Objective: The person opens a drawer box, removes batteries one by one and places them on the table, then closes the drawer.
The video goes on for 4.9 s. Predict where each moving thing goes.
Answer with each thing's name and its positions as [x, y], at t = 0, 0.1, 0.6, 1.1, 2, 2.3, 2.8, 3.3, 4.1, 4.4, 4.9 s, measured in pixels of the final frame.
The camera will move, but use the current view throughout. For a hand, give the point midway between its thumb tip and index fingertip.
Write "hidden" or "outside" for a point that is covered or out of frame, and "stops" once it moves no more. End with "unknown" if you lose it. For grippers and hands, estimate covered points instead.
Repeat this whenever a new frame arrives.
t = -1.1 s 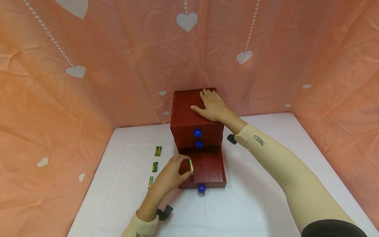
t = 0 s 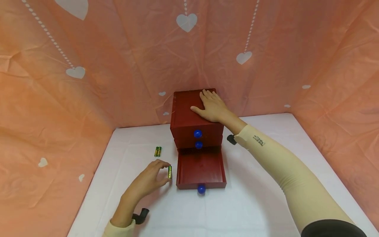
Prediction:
green and yellow battery: [170, 172] [167, 173] [158, 178] [155, 180] stops
left hand: [167, 174] [164, 175] [156, 180] [153, 182] [151, 184] [151, 184] [152, 184] [159, 182] [174, 188] [175, 191] [179, 197]

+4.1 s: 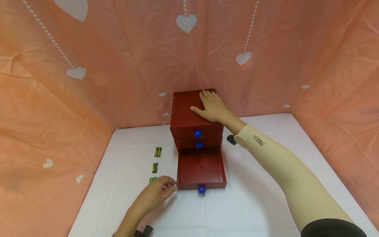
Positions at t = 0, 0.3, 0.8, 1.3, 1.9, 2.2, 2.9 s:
left hand: [174, 188] [175, 190] [179, 196] [191, 200] [195, 199] [197, 197] unknown

